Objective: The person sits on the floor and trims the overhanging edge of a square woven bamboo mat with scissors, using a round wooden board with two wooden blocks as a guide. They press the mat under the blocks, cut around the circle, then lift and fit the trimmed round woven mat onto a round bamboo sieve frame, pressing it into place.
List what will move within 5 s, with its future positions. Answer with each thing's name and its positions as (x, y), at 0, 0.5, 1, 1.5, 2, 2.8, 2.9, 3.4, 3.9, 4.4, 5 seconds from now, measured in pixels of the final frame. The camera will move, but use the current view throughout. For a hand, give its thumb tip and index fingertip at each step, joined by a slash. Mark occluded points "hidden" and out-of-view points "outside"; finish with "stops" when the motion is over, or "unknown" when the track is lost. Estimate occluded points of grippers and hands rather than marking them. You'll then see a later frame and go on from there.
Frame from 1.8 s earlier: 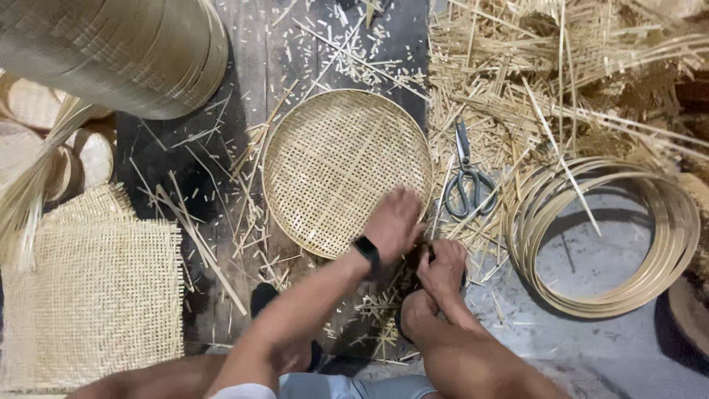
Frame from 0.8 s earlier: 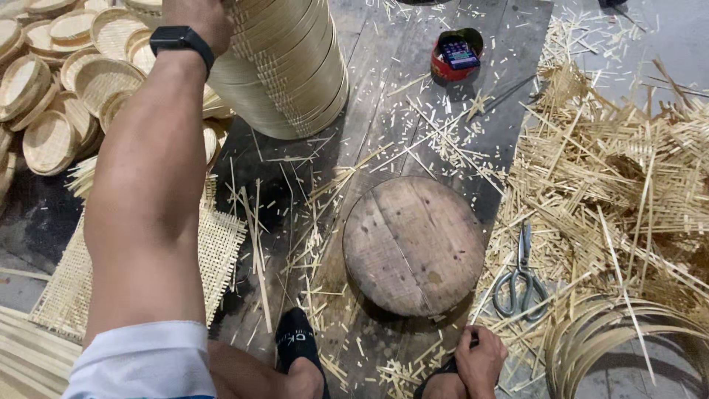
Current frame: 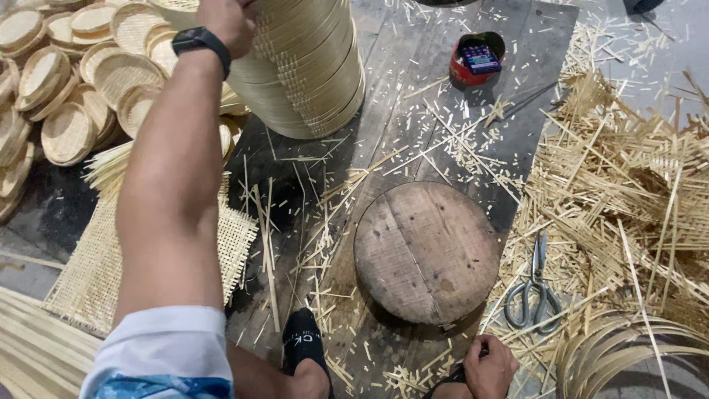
woven bamboo mat: (150, 260) (141, 260) (112, 257) (435, 265) (428, 257) (437, 254) (433, 254) (406, 263) (430, 277) stops
left hand: (247, 12)/(254, 3) (252, 266)/(203, 231) (171, 229)/(170, 230) (405, 350)/(429, 328) (358, 244)/(348, 241) (368, 264)/(366, 259) (358, 249)/(351, 241) (343, 252)/(320, 225) (375, 265)/(354, 228) (419, 294)/(405, 249) (501, 307)/(514, 301)
right hand: (476, 338)/(480, 337) (476, 339)/(481, 338) (477, 337)/(481, 334) (502, 304)/(501, 297) (479, 299)/(513, 294) (413, 298)/(428, 265) (411, 300)/(427, 266) (568, 384)/(601, 388) outside outside outside

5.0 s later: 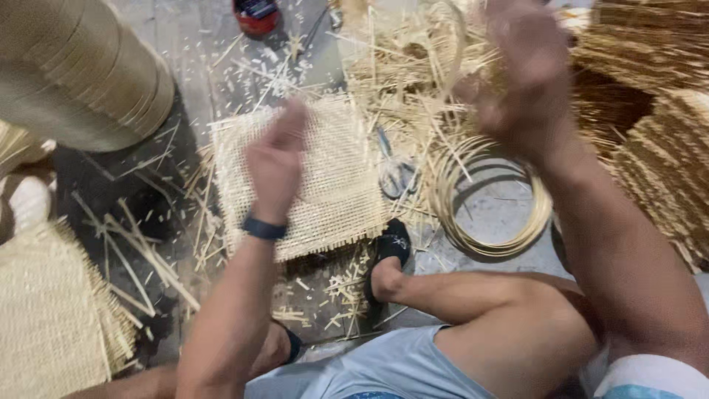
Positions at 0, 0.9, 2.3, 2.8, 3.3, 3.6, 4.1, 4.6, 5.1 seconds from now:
woven bamboo mat: (305, 177) (305, 177) (305, 177) (296, 165) (297, 163) (292, 154) (299, 169) (303, 179) (298, 178)
bamboo hoop: (465, 50) (301, 146) (302, 175) (302, 174) (302, 170) (299, 168) (302, 179) (305, 186) (299, 183)
left hand: (306, 115)/(314, 109) (198, 157)/(210, 168) (235, 195)/(227, 192) (237, 182)/(225, 176) unknown
right hand: (457, 89)/(470, 43) (384, 127)/(383, 109) (367, 161)/(367, 156) (332, 201)/(337, 166) (295, 241)/(288, 210) (297, 114)/(297, 104) (320, 114)/(325, 119) (342, 126)/(352, 133) (305, 107)/(312, 112)

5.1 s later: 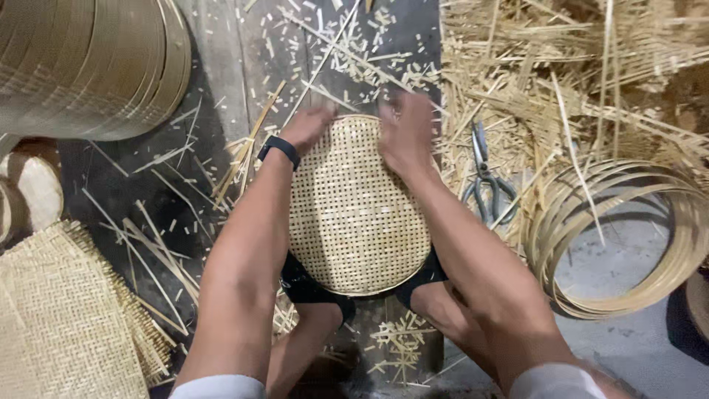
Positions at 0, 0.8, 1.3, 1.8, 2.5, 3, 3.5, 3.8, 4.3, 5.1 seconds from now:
woven bamboo mat: (354, 205) (354, 203) (355, 204) (354, 202) (382, 220) (375, 226) (368, 237) (364, 228) stops
bamboo hoop: (354, 205) (354, 203) (355, 204) (354, 202) (379, 222) (371, 227) (368, 237) (361, 231) stops
round wooden board with two blocks: hidden hidden hidden hidden (379, 222) (371, 227) (368, 237) (361, 231) stops
metal scissors: (484, 177) (484, 177) (484, 177) (484, 177) (484, 177) (484, 177) (484, 177) (481, 178) (485, 201) (506, 226)
left hand: (334, 100)/(330, 99) (266, 152)/(271, 161) (244, 230)/(243, 227) (247, 188)/(270, 185) (294, 200)/(284, 191) (344, 234)/(289, 217) (392, 229)/(345, 197) (415, 245)/(384, 192) (405, 249)/(393, 201) (405, 251)/(395, 200)
right hand: (376, 108)/(385, 109) (309, 127)/(322, 104) (547, 286)/(558, 257) (454, 159)/(430, 166) (463, 204)/(468, 193) (400, 229)/(389, 187) (500, 193)/(508, 189) (482, 222)/(501, 205) (485, 231)/(482, 222) (494, 236)/(505, 243)

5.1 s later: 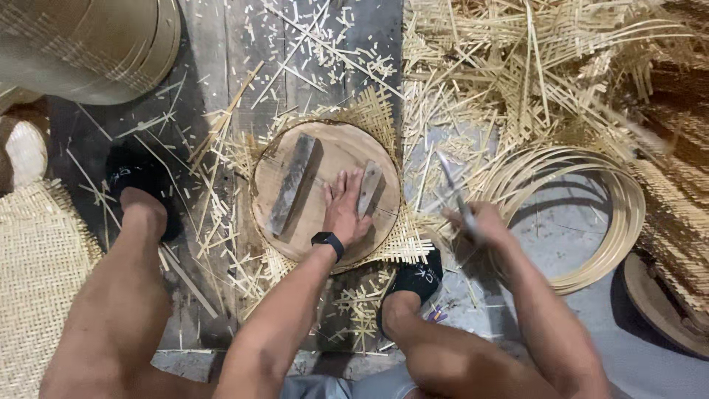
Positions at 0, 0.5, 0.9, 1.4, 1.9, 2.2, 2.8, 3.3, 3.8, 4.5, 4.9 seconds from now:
woven bamboo mat: (330, 197) (335, 200) (332, 203) (328, 205) (326, 207) (325, 206) (326, 208) (325, 211) (324, 214) stops
bamboo hoop: (327, 196) (332, 199) (331, 199) (329, 200) (327, 203) (325, 205) (326, 208) (326, 211) (326, 214) stops
round wooden board with two blocks: (327, 196) (332, 199) (331, 199) (329, 200) (327, 203) (325, 205) (326, 208) (326, 211) (326, 214) stops
metal scissors: (458, 199) (430, 191) (428, 179) (413, 170) (402, 167) (413, 174) (411, 177) (391, 167) (388, 168) (406, 178) (398, 176)
left hand: (368, 219)/(360, 171) (370, 231)/(369, 180) (361, 240)/(371, 190) (348, 246)/(371, 201) (332, 253)/(363, 220) (342, 233)/(326, 193) (369, 184)/(299, 180) (379, 202)/(308, 178) (380, 220)/(317, 178) (369, 250)/(334, 188) (356, 261)/(341, 195)
right hand: (447, 208)/(458, 216) (426, 201)/(448, 197) (432, 187)/(445, 180) (415, 180)/(436, 175) (413, 178)/(424, 162) (424, 183)/(437, 177) (411, 187)/(432, 173) (414, 183)/(427, 178) (410, 179)/(416, 184) (416, 186)/(425, 183) (410, 183)/(421, 180)

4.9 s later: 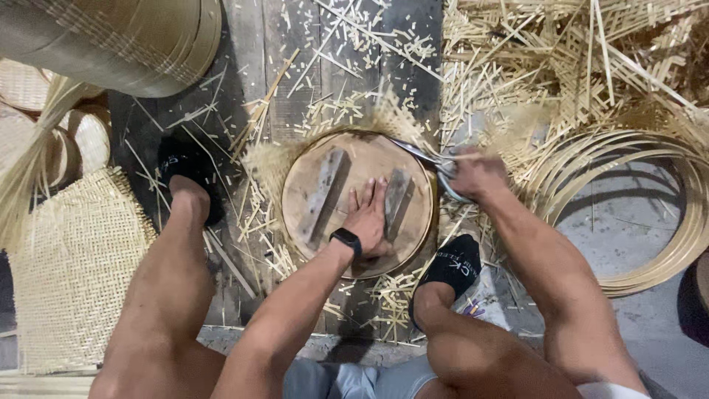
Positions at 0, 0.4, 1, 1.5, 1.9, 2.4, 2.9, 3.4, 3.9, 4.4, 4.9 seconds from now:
metal scissors: (439, 162) (441, 157) (449, 171) (452, 169) (447, 163) (441, 163) (453, 169) (448, 168) (438, 161) (442, 161) (483, 115)
woven bamboo offcut strip: hidden hidden hidden hidden hidden hidden (486, 135) (459, 161) (468, 174) (482, 197) (525, 140)
left hand: (392, 250)/(378, 181) (391, 246)/(387, 183) (375, 236)/(397, 203) (369, 243)/(397, 219) (371, 244)/(389, 217) (396, 170)/(329, 178) (407, 188)/(341, 174) (414, 206)/(351, 168) (412, 226)/(363, 168) (401, 244)/(373, 179) (360, 288)/(351, 251)
right hand: (451, 170)/(463, 166) (445, 164)/(459, 149) (462, 178)/(473, 171) (450, 176)/(471, 167) (462, 174)/(469, 166) (458, 179)/(468, 169) (450, 181)/(474, 170) (463, 170)/(472, 162) (463, 165)/(463, 157) (446, 168)/(458, 158) (498, 119)/(508, 102)

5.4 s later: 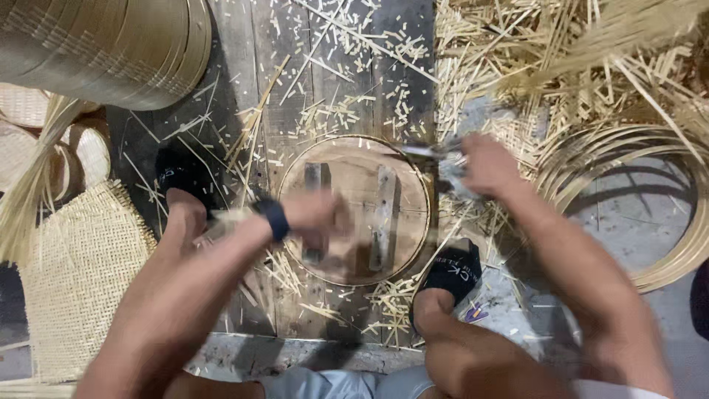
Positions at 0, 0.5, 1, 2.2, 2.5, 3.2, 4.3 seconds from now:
bamboo hoop: (354, 209) (354, 209) (356, 215) (357, 210) (358, 207) (361, 170) (418, 197)
round wooden board with two blocks: (354, 209) (354, 209) (356, 215) (357, 210) (358, 207) (361, 170) hidden
metal scissors: (445, 157) (468, 130) (510, 132) (506, 126) stops
left hand: (347, 237)/(348, 229) (427, 12)/outside (386, 144)/(379, 143) (298, 171)/(293, 170) (292, 227)/(298, 236) (331, 238)/(325, 241) (425, 271)/(418, 202)
right hand: (448, 169)/(458, 145) (472, 136)/(481, 137) (480, 166)/(501, 153) (425, 226)/(432, 226) (426, 222)/(433, 224) (435, 198)/(442, 197) (459, 225)/(453, 195)

